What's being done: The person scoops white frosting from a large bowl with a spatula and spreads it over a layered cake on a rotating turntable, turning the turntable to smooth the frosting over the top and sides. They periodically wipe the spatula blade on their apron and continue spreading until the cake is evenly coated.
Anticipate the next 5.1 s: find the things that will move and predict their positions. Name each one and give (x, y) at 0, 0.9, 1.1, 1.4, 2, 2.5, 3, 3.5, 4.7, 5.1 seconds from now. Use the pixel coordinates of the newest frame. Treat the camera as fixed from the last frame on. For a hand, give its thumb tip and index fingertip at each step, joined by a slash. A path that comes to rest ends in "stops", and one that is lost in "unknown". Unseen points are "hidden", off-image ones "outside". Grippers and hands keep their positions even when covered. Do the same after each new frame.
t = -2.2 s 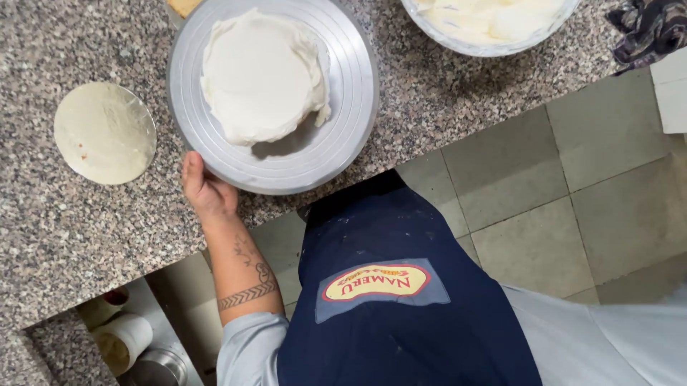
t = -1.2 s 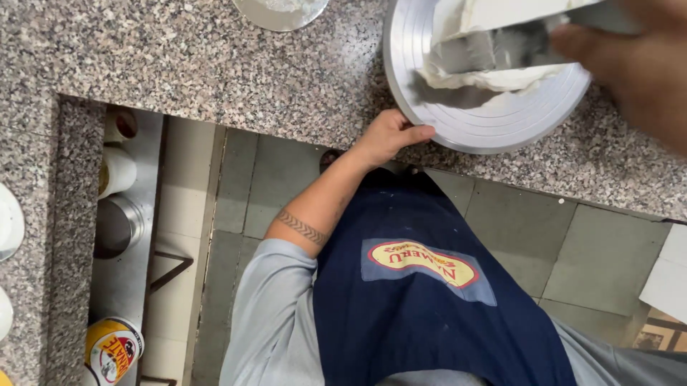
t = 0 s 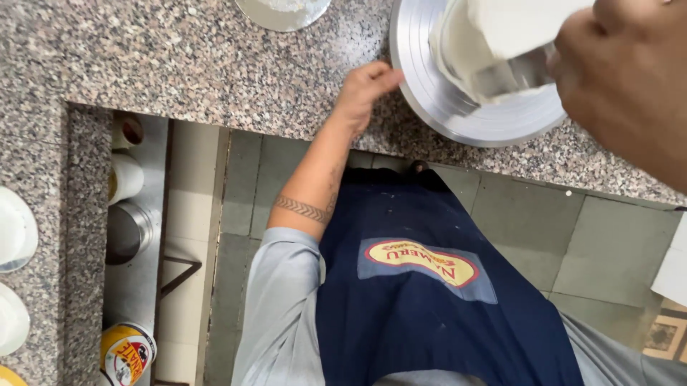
round metal cake turntable: (494, 45) (483, 45) (482, 43) (482, 42) (477, 43) (474, 44) (468, 36) (448, 26) (434, 17) (429, 22)
white frosted layer cake: (510, 32) (485, 34) (494, 33) (498, 33) (492, 36) (492, 35) (488, 30) (452, 12) outside (425, 2)
long metal spatula with black handle: (531, 70) (498, 53) (523, 73) (531, 75) (519, 74) (518, 73) (526, 73) hidden (679, 121) (667, 129)
left hand: (403, 74)/(403, 80) (432, 124)/(433, 107) (406, 86)/(402, 95) (393, 65)/(388, 76) (385, 57)/(384, 66) (425, 128)/(422, 80) (337, 24)/(351, 17) (381, 104)/(389, 99) (348, 81)/(356, 78) (340, 75)/(349, 71)
right hand: (607, 66)/(586, 38) (583, 55)/(566, 24) (610, 64)/(593, 46) (614, 71)/(597, 50) (609, 81)/(594, 58) (603, 80)/(590, 62) (617, 87)/(607, 69) outside (661, 165)/(673, 144) unknown

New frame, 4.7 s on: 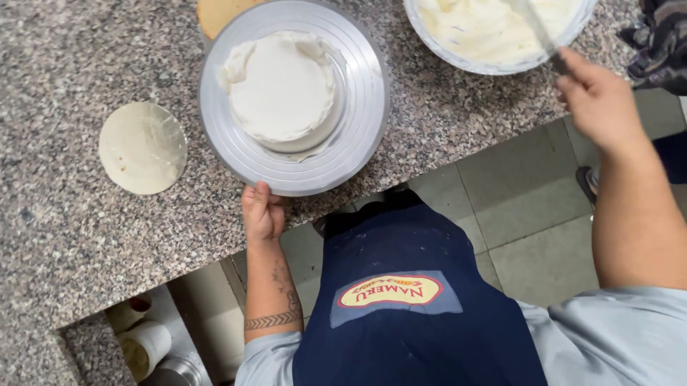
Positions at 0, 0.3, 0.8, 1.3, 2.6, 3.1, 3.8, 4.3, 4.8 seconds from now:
round metal cake turntable: (294, 99) (293, 104) (294, 99) (319, 99) (329, 101) stops
white frosted layer cake: (281, 90) (279, 95) (285, 90) (314, 88) (331, 89) (333, 90) (333, 89) (330, 93) (332, 97)
long metal spatula with black handle: (545, 41) (557, 41) (571, 42) (455, 24) (396, 141) (383, 109) (375, 149) (390, 100) (417, 95)
left hand: (261, 184)/(269, 176) (250, 185)/(260, 174) (261, 183)/(273, 174) (308, 184)/(319, 175) (318, 188)/(323, 178) (292, 183)/(297, 168) (332, 187)/(348, 184) (328, 194)/(349, 187) (301, 185)/(317, 175)

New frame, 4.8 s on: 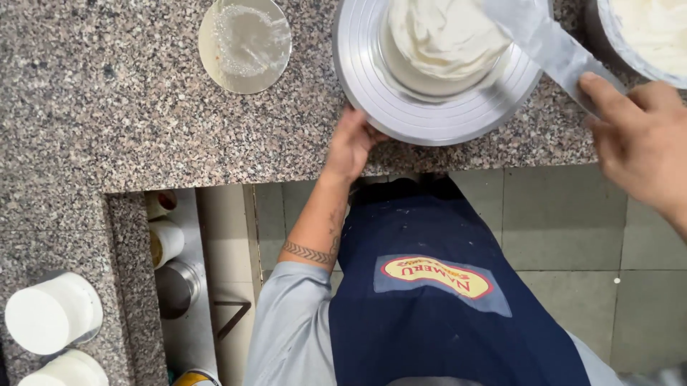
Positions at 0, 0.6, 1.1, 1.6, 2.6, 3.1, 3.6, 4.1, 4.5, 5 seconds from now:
round metal cake turntable: (441, 44) (447, 43) (447, 43) (441, 42) (450, 44) (459, 40) (473, 29) (455, 29) (460, 35) (460, 35)
white frosted layer cake: (447, 35) (457, 33) (455, 34) (452, 33) (457, 36) (466, 29) (491, 9) (457, 8) (471, 19) (471, 19)
long metal spatula with black handle: (564, 60) (527, 83) (527, 79) (522, 83) (519, 90) (481, 115) (643, 126) (643, 123) (605, 134) (575, 125)
left hand: (372, 122)/(389, 119) (401, 164)/(413, 161) (364, 126)/(374, 116) (392, 168)/(400, 158) (375, 129)/(374, 122) (433, 177)/(440, 161) (402, 151)/(402, 143) (320, 32)/(328, 24) (406, 161)/(410, 152) (455, 187)/(462, 171)
right hand: (580, 137)/(569, 99) (570, 147)/(561, 104) (572, 143)/(563, 100) (566, 135)/(559, 96) (550, 149)/(542, 111) (526, 172)/(511, 135) (620, 191)/(639, 168) (621, 156)/(615, 148) (578, 166)/(578, 158) (551, 177)/(578, 131)

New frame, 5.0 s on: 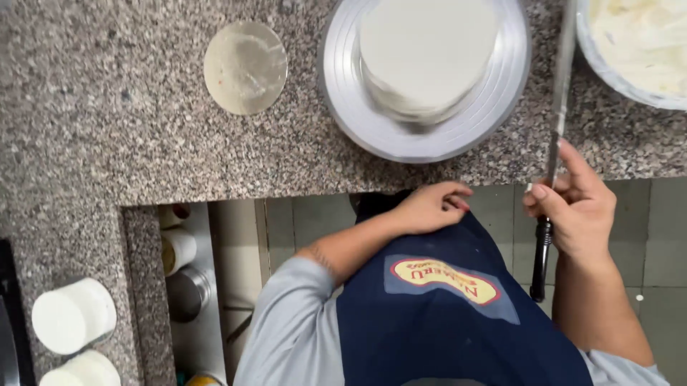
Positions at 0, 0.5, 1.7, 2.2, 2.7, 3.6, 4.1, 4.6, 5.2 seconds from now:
round metal cake turntable: (425, 61) (425, 61) (425, 61) (433, 67) (395, 65) (419, 69) (437, 73) stops
white frosted layer cake: (426, 49) (426, 49) (426, 49) (433, 51) (391, 49) (418, 59) (431, 71) stops
long metal spatula with black handle: (555, 139) (476, 160) (492, 158) (593, 145) (596, 183) (630, 166) (531, 151) (496, 158) (487, 165)
left hand: (454, 205)/(460, 190) (472, 198)/(491, 177) (415, 190)/(426, 193) (425, 169)/(430, 171) (325, 140)/(341, 133) (337, 130)/(345, 127) (492, 223)/(536, 228) (484, 220)/(512, 211) (479, 227)/(499, 213)
right hand: (539, 189)/(560, 145) (485, 201)/(484, 159) (520, 210)/(518, 173) (583, 168)/(594, 135) (602, 232)/(610, 199) (604, 202)/(596, 189) (534, 169)/(524, 152) (529, 168)/(481, 146) (515, 173)/(474, 145)

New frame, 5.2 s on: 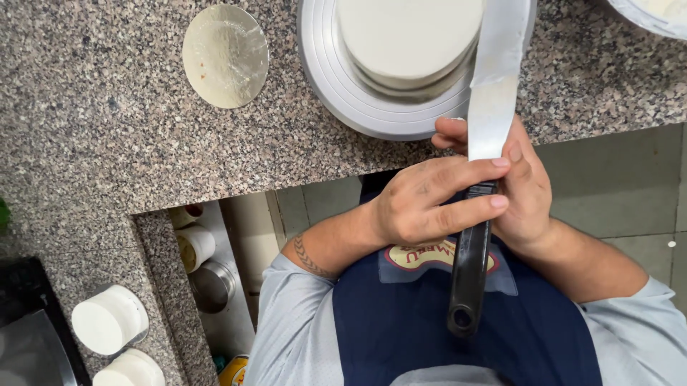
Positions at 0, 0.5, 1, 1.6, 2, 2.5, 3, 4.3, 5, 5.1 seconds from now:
long metal spatula with black handle: (488, 134) (481, 136) (601, 105) (622, 160) (612, 174) (674, 187) (664, 139) (542, 141) (634, 70) outside
left hand: (480, 207)/(501, 196) (475, 205)/(495, 194) (453, 199)/(468, 178) (432, 175)/(445, 149) (446, 198)/(436, 188) (518, 163)/(499, 155) (520, 119)/(509, 116) (524, 120)/(520, 123) (455, 172)/(454, 160) (438, 163)/(437, 150)
right hand: (522, 143)/(474, 106) (512, 147)/(465, 115) (600, 121)/(602, 101) (620, 168)/(620, 150) (610, 162)/(624, 158) (641, 227)/(669, 198) (632, 197)/(644, 162) (587, 196)/(582, 164) (663, 128)/(667, 92) (670, 116)/outside

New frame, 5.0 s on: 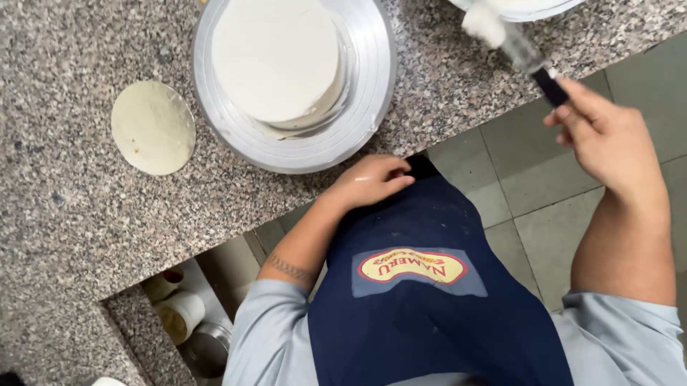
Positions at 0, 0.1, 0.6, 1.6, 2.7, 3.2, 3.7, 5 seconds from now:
long metal spatula with black handle: (528, 59) (580, 36) (605, 68) (548, 62) (649, 123) (673, 76) (647, 65) (668, 62)
dark patterned cloth: hidden hidden outside outside outside (634, 25) outside outside
left hand: (408, 183)/(406, 172) (391, 179)/(389, 166) (396, 177)/(395, 171) (518, 151)/(495, 167) (571, 220)/(550, 222) (648, 176)/(623, 185) (649, 154)/(621, 170) (577, 169)/(559, 172)
right hand: (571, 102)/(562, 71) (573, 91)/(574, 54) (611, 133)/(606, 103) outside outside (647, 37)/(656, 9) (662, 37)/(653, 23) unknown

